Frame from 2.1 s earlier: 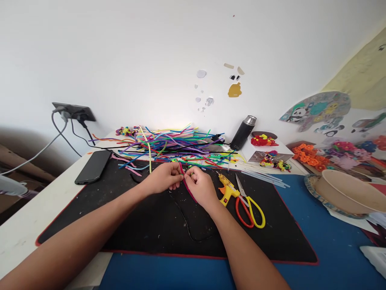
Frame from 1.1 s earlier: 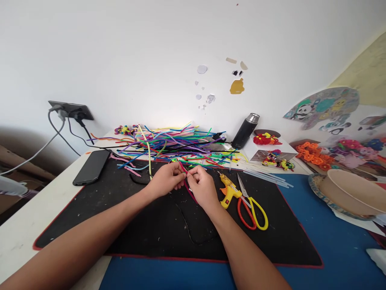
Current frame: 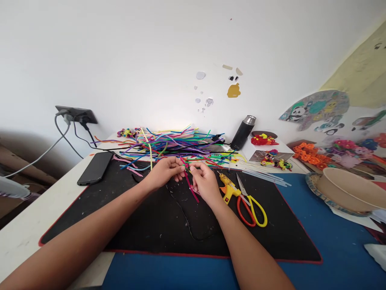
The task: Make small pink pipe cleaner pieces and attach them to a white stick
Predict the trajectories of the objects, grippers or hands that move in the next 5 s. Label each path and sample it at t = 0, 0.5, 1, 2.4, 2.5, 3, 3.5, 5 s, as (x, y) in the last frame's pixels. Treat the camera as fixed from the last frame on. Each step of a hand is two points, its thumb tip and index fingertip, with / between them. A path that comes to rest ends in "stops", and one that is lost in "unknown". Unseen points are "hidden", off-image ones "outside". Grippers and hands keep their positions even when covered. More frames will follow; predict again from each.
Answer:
long pink pipe cleaner: (190, 186) (192, 187) (194, 192) (180, 196) (181, 196) (187, 196) (187, 211) (204, 204)
left hand: (189, 168)/(183, 169) (193, 172)/(186, 171) (193, 171)/(185, 171) (190, 164)/(186, 166) (189, 161)/(185, 164) (188, 160)/(184, 165) (190, 162)/(185, 164) (184, 160)/(176, 169)
right hand: (191, 166)/(190, 168) (189, 167)/(192, 171) (189, 168)/(191, 172) (195, 163)/(193, 170) (192, 164)/(190, 169) (180, 173)/(182, 179) (186, 168)/(185, 172) (186, 169)/(186, 172)

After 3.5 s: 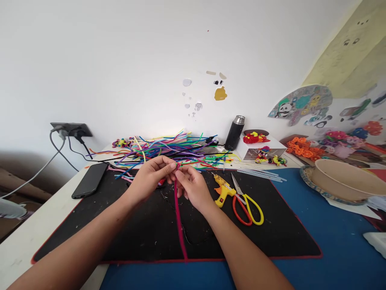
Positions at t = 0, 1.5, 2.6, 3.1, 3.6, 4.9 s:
long pink pipe cleaner: (178, 214) (195, 205) (196, 208) (196, 208) (197, 209) (183, 210)
left hand: (178, 165)/(175, 168) (172, 164)/(166, 173) (167, 162)/(161, 174) (167, 165)/(160, 177) (172, 172)/(169, 181) (170, 172)/(165, 180)

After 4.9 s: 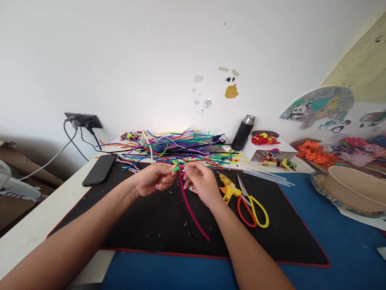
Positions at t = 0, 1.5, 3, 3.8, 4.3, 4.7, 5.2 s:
long pink pipe cleaner: (188, 205) (169, 221) (180, 217) (181, 211) (188, 215) (186, 214) (187, 218)
thin stick with green pipe cleaner tip: (176, 168) (179, 167) (176, 174) (176, 175) (180, 172) (178, 175) (175, 178)
left hand: (177, 167)/(172, 175) (182, 168)/(175, 175) (178, 170)/(174, 178) (178, 174)/(164, 180) (183, 171)/(181, 167) (182, 171)/(185, 170) (181, 171)/(178, 174)
right hand: (184, 166)/(183, 170) (179, 171)/(180, 179) (178, 172)/(178, 181) (179, 174)/(179, 174) (182, 170)/(185, 173) (180, 171)/(184, 176) (177, 175)/(180, 180)

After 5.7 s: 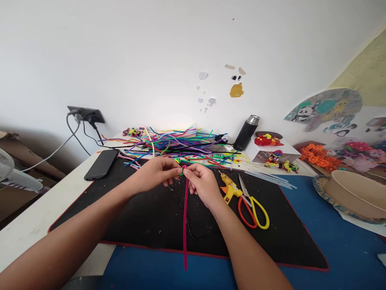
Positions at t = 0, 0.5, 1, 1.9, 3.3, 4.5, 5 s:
long pink pipe cleaner: (185, 216) (173, 217) (184, 209) (202, 200) (204, 202) (202, 204) (202, 204)
thin stick with green pipe cleaner tip: (182, 171) (181, 167) (180, 164) (177, 165) (180, 169) stops
left hand: (186, 173)/(179, 178) (183, 169)/(178, 174) (182, 166)/(176, 173) (180, 164)/(172, 171) (179, 169)/(177, 175) (178, 173)/(176, 179) (180, 172)/(179, 179)

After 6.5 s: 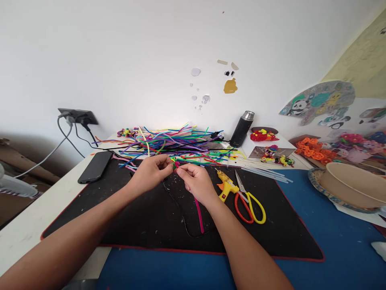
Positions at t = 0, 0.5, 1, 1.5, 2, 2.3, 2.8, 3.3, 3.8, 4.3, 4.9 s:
thin stick with green pipe cleaner tip: (174, 165) (173, 164) (172, 165) (172, 169) (170, 173) (171, 173) (174, 170) (176, 166) stops
left hand: (172, 167)/(169, 172) (173, 165)/(169, 170) (172, 166)/(168, 168) (174, 165)/(169, 171) (171, 171)/(161, 175) (173, 172)/(166, 177) (175, 164)/(168, 177) (180, 169)/(174, 173) (178, 164)/(171, 171) (177, 163)/(171, 169) (177, 162)/(168, 169)

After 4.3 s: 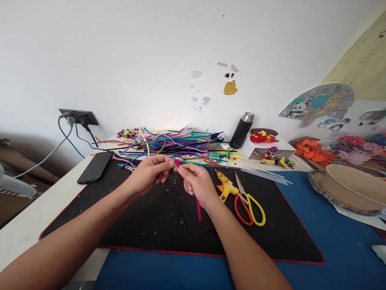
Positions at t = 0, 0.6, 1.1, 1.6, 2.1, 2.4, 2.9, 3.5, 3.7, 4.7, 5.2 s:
thin stick with green pipe cleaner tip: (174, 165) (174, 165) (174, 166) (174, 171) (173, 174) (175, 174) (176, 171) (170, 178) (170, 178) (175, 173) (175, 166)
left hand: (177, 164)/(171, 170) (176, 163)/(167, 170) (176, 165)/(165, 172) (175, 170)/(167, 173) (174, 173)/(169, 177) (175, 172)/(167, 178) (177, 164)/(169, 177) (175, 170)/(176, 173) (174, 173)/(177, 173) (178, 169)/(175, 169) (177, 168)/(171, 175)
right hand: (178, 167)/(177, 171) (178, 168)/(175, 173) (178, 168)/(175, 173) (175, 172)/(178, 175) (175, 175)/(175, 171) (178, 172)/(178, 171) (179, 169)/(181, 170) (172, 176)/(176, 178) (171, 176)/(176, 179) (177, 169)/(181, 174) (177, 169)/(179, 174)

